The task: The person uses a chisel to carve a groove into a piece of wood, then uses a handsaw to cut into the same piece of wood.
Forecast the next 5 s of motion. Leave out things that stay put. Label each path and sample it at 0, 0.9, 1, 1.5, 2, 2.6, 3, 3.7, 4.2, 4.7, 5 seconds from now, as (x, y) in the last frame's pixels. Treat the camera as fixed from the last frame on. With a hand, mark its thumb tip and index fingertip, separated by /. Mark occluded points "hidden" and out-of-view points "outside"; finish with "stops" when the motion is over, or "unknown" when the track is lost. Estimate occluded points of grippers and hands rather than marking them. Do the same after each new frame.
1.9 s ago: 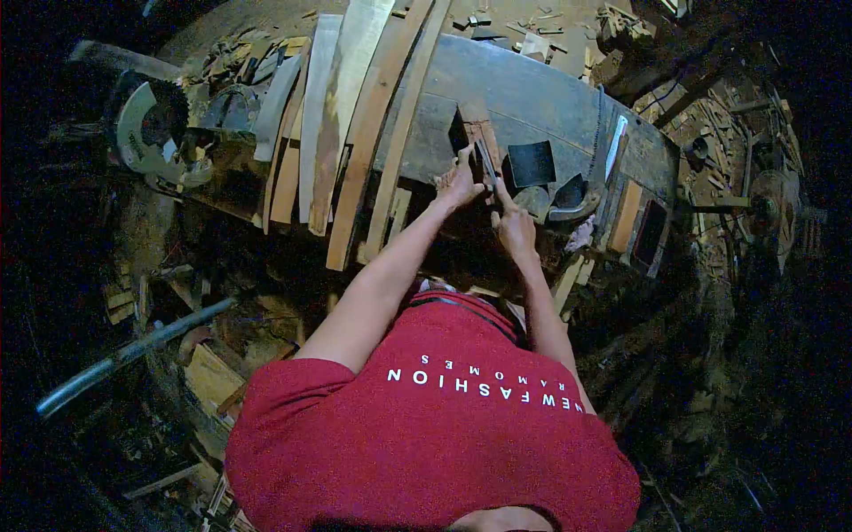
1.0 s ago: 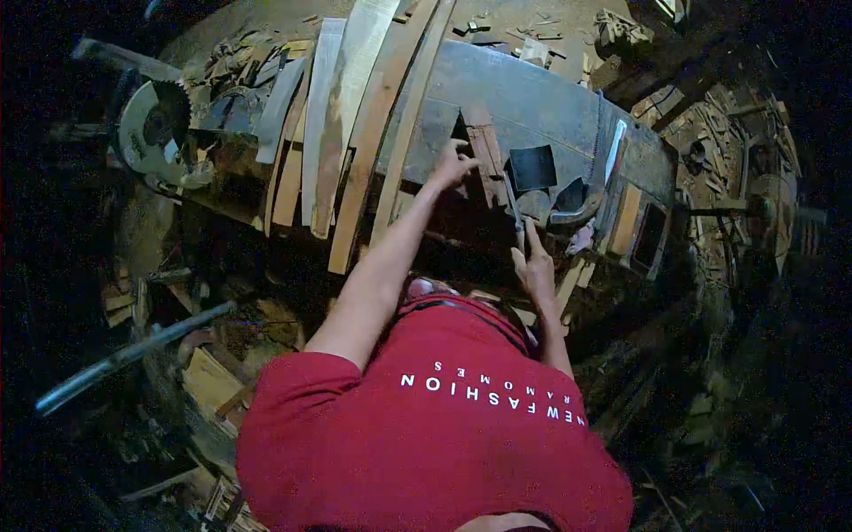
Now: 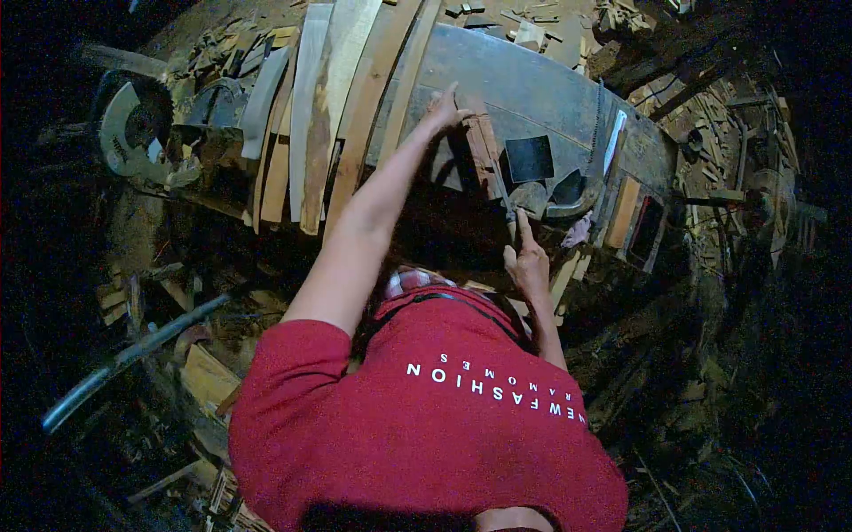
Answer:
wood-handled chisel: (510, 213) (506, 222) (504, 216) (503, 210) (501, 210) (499, 194) (503, 213) (501, 223) (503, 223) (503, 220) (494, 197)
left hand: (469, 114)/(451, 84) (464, 132)/(453, 102) stops
right hand: (510, 248)/(525, 211) (508, 254)/(519, 220) (506, 249)/(516, 214) (503, 246)/(513, 210) (502, 245)/(512, 206) (496, 232)/(506, 193) (503, 249)/(513, 211) (502, 260)/(510, 222) (504, 261)/(510, 224) (505, 263)/(511, 222) (499, 238)/(501, 199)

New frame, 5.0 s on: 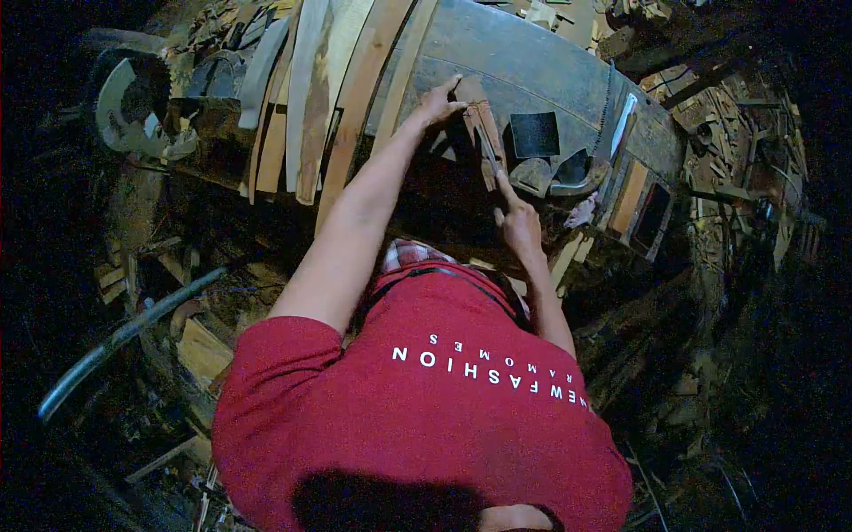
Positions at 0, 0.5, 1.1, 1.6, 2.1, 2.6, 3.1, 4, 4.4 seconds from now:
right hand: (500, 213)/(504, 173) (504, 226)/(509, 184) (500, 219)/(505, 179) (495, 200)/(501, 163) (492, 196)/(498, 157) (495, 192)/(500, 153) (501, 202)/(505, 163) (502, 196)/(500, 156) (503, 204)/(503, 168)

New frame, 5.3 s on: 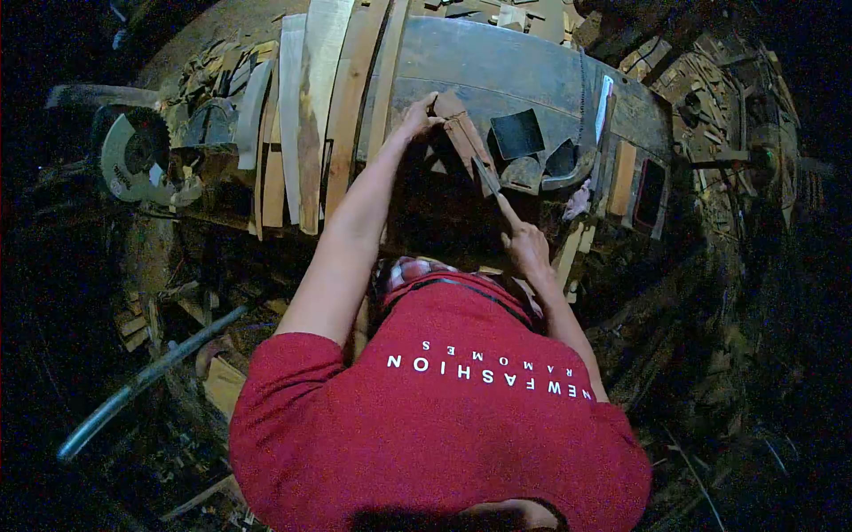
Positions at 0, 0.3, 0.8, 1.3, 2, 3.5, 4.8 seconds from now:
wood-handled chisel: (498, 196) (498, 198) (496, 200) (489, 188) (495, 195) (481, 170) (497, 194)
left hand: (446, 120)/(438, 89) (441, 123)/(434, 94) (444, 121)/(436, 93) (444, 121)/(438, 93) (441, 120)/(435, 92) (441, 105)/(435, 99) (441, 95)/(444, 101)
right hand: (505, 237)/(504, 197) (507, 239)/(505, 199) (504, 237)/(503, 199) (495, 225)/(497, 187) (498, 236)/(501, 196) (485, 208)/(488, 169) (500, 230)/(503, 194)

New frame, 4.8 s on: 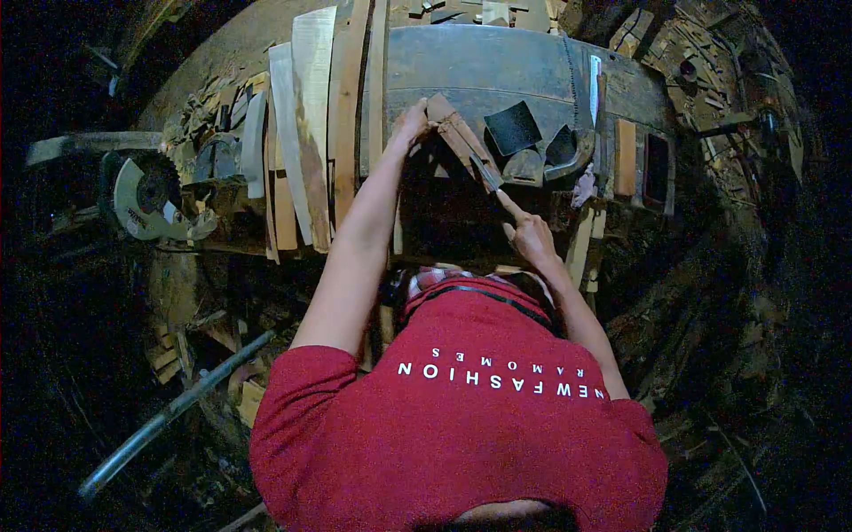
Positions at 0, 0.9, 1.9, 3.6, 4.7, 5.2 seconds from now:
wood-handled chisel: (498, 190) (492, 184) (471, 155) (501, 180) (485, 157) (503, 193)
left hand: (431, 101)/(436, 106) (440, 101)/(436, 97) (439, 123)/(431, 103) (445, 126)/(425, 109) (433, 103)/(446, 121) (445, 105)/(427, 105)
right hand: (506, 226)/(503, 189) (500, 218)/(497, 182) (476, 181)/(474, 147) (509, 218)/(510, 179) (498, 190)/(493, 152) (510, 227)/(509, 190)

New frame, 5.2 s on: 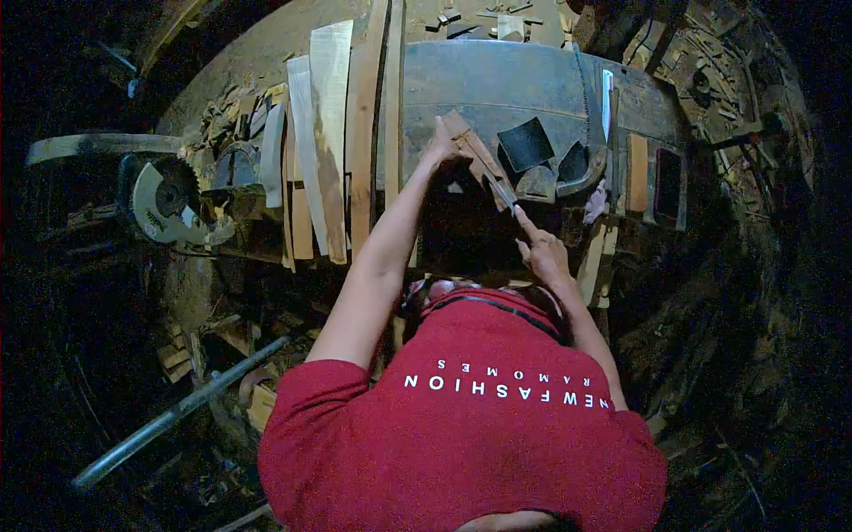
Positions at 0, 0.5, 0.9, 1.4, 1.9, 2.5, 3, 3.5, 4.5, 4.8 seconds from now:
wood-handled chisel: (515, 209) (499, 190) (497, 190) (491, 180) (491, 180) (503, 196) (513, 195) (499, 176) (507, 186) (498, 175)
left hand: (460, 122)/(443, 120) (463, 142)/(440, 115) (454, 141)/(441, 117) (459, 142)/(438, 118) (443, 126)/(439, 122) (440, 122)/(435, 122) (445, 116)/(439, 126) stops
right hand: (522, 243)/(522, 206) (509, 227)/(507, 190) (509, 228)/(506, 192) (501, 217)/(498, 180) (498, 216)/(496, 179) (508, 228)/(507, 190) (519, 231)/(519, 193) (510, 214)/(505, 177) (517, 220)/(512, 183) (509, 208)/(503, 172)

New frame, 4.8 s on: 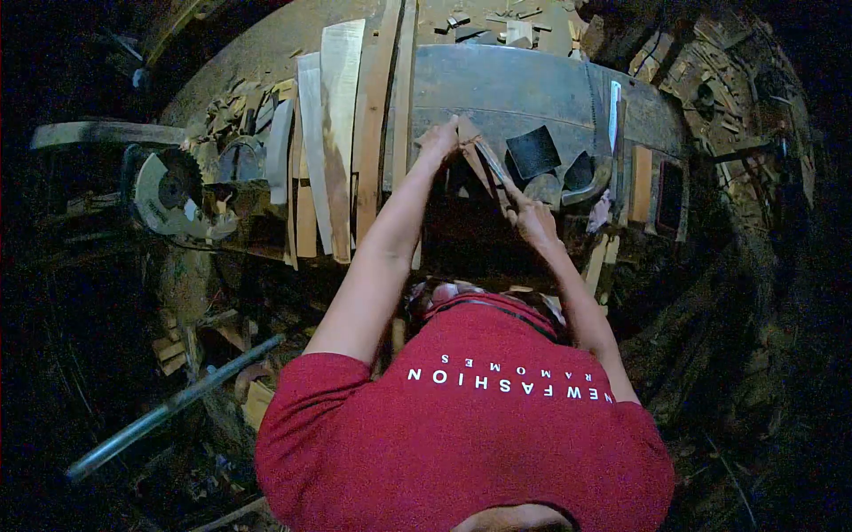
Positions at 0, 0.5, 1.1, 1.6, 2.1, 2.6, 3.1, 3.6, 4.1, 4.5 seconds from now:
wood-handled chisel: (506, 182) (506, 179) (515, 194) (519, 200) (519, 202) (516, 197) (517, 198) (510, 187) (526, 223) (516, 217)
right hand: (515, 215)/(511, 179) (514, 215)/(510, 177) (521, 226)/(517, 191) (523, 236)/(521, 197) (526, 236)/(522, 199) (525, 234)/(520, 197) (524, 234)/(520, 195) (518, 222)/(514, 187) (532, 257)/(533, 221) (524, 255)/(523, 217)

